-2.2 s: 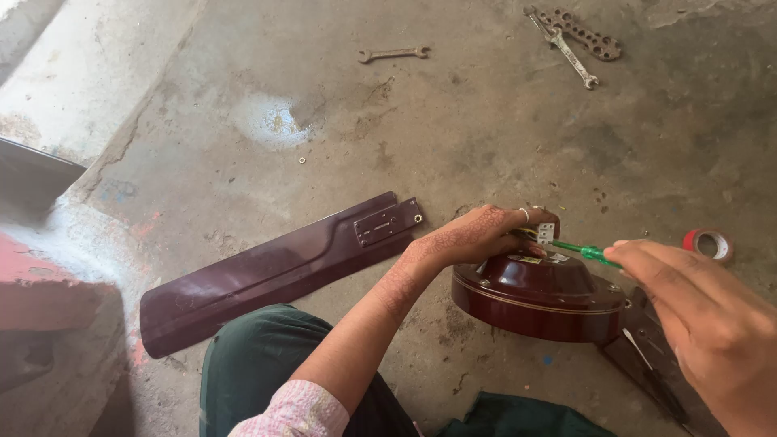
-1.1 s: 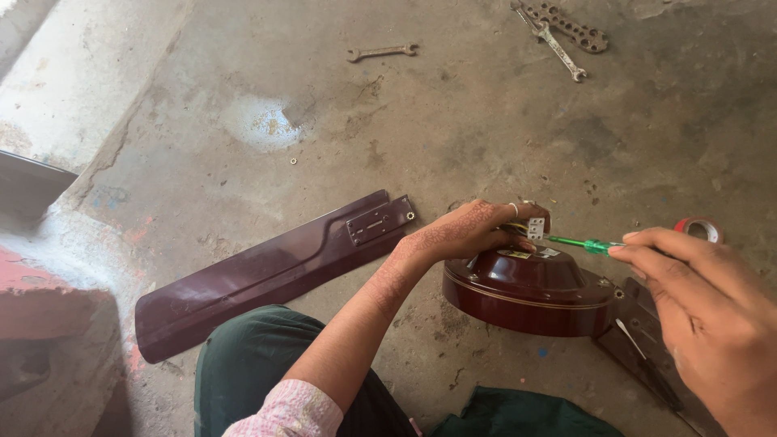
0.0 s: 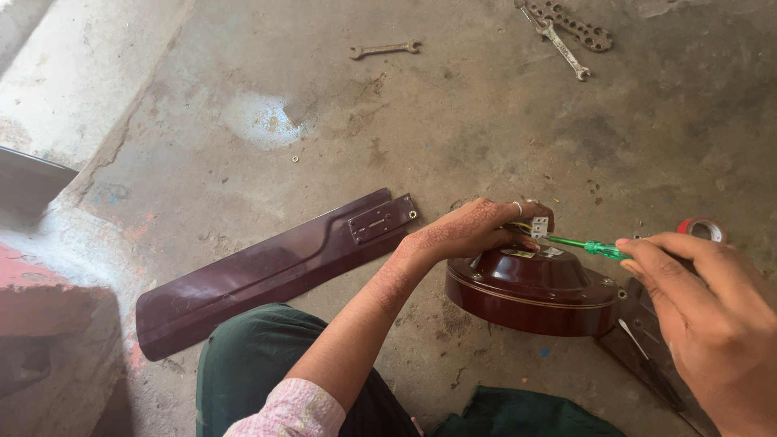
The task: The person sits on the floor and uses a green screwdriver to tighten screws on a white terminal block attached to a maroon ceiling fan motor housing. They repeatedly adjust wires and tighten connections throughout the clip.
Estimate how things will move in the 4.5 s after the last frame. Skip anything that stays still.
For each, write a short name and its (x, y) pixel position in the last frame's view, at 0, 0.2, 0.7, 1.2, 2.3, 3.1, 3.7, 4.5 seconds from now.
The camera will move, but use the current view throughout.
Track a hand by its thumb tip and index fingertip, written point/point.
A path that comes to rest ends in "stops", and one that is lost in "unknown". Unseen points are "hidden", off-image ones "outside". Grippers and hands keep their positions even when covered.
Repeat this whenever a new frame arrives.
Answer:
right hand: (631, 268)/(631, 240) (628, 267)/(629, 239) (628, 275)/(608, 242) (617, 273)/(610, 243) (630, 278)/(606, 249) (615, 271)/(619, 241) (614, 268)/(619, 239) (602, 258)/(617, 227)

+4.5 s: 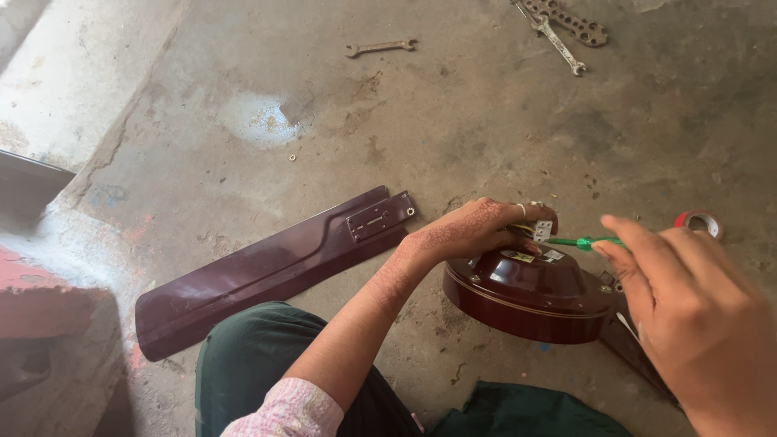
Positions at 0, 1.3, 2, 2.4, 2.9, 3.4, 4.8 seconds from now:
right hand: (602, 257)/(616, 225) (631, 270)/(630, 237) (629, 271)/(625, 243) (624, 275)/(622, 241) (597, 247)/(617, 224) (597, 258)/(627, 235) (605, 246)/(631, 233)

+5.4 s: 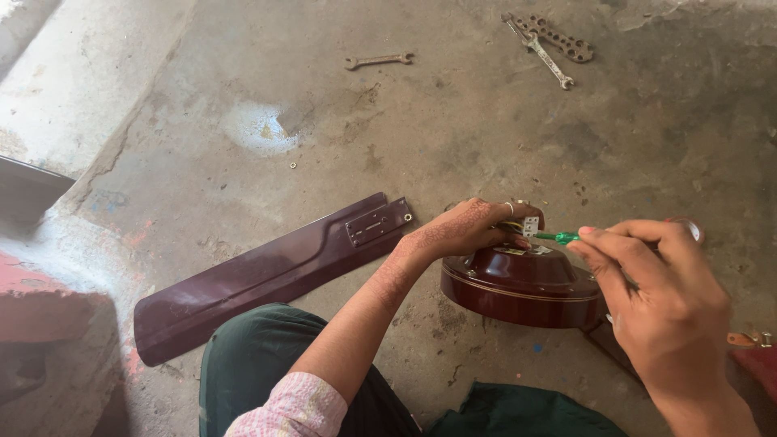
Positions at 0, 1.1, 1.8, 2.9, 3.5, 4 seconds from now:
right hand: (576, 244)/(591, 227) (588, 243)/(599, 215) (581, 245)/(609, 235) (583, 240)/(604, 215) (583, 248)/(616, 249) (584, 248)/(606, 239)

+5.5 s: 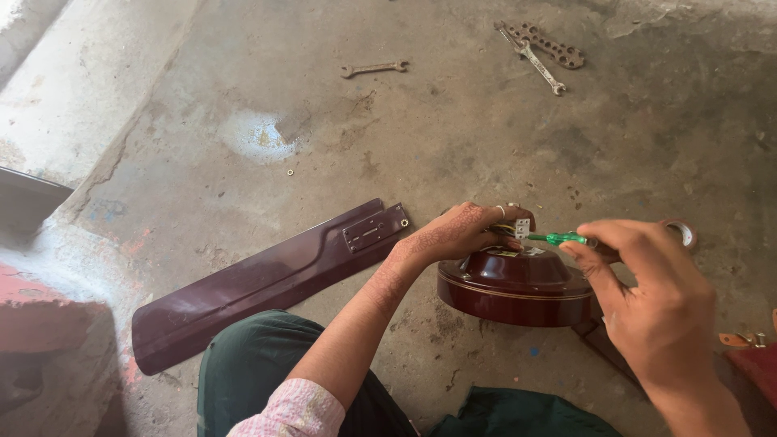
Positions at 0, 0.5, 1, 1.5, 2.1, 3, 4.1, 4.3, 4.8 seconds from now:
right hand: (567, 246)/(586, 228) (573, 250)/(599, 248) (576, 255)/(601, 239) (573, 246)/(600, 238) (569, 248)/(595, 244) (566, 252)/(598, 250) (563, 242)/(585, 229) (577, 244)/(579, 206) (578, 254)/(605, 241)

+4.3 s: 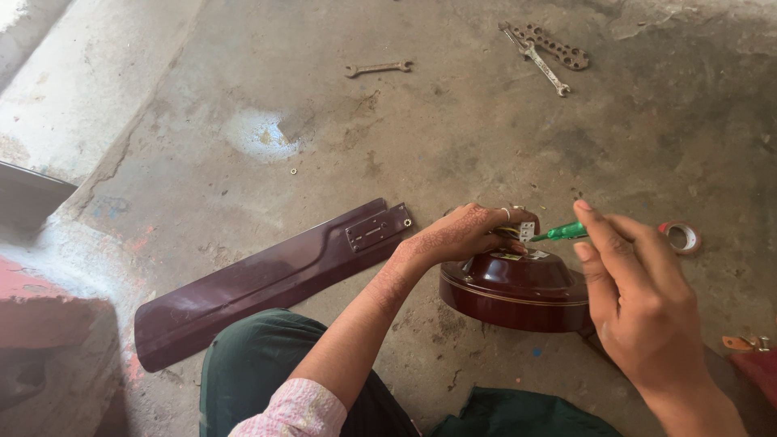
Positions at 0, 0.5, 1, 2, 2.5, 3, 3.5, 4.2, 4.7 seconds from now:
green screwdriver: (560, 233) (562, 244) (561, 241) (554, 246) (552, 239) (546, 235) (545, 224) (546, 220) (561, 227)
right hand: (576, 246)/(578, 208) (577, 255)/(604, 243) (572, 250)/(603, 242) (558, 251)/(588, 245) (558, 247)/(585, 247) (555, 241)/(581, 239) (565, 236)/(567, 205) (568, 214)/(581, 209) (569, 225)/(610, 227)

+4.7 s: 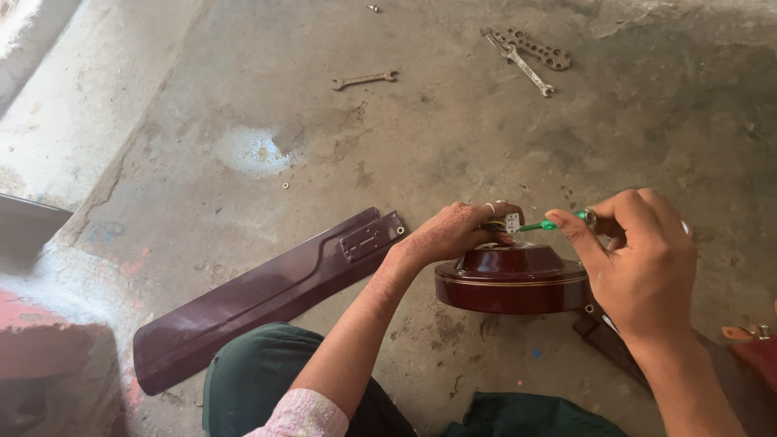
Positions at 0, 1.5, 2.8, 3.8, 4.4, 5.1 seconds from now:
green screwdriver: (550, 223) (546, 217) (549, 211) (539, 221) (543, 213) (528, 225)
right hand: (558, 221)/(598, 221) (561, 212)/(585, 198) (575, 203)/(579, 186) (549, 223)/(566, 200) (556, 214)/(572, 196) (542, 223)/(563, 210)

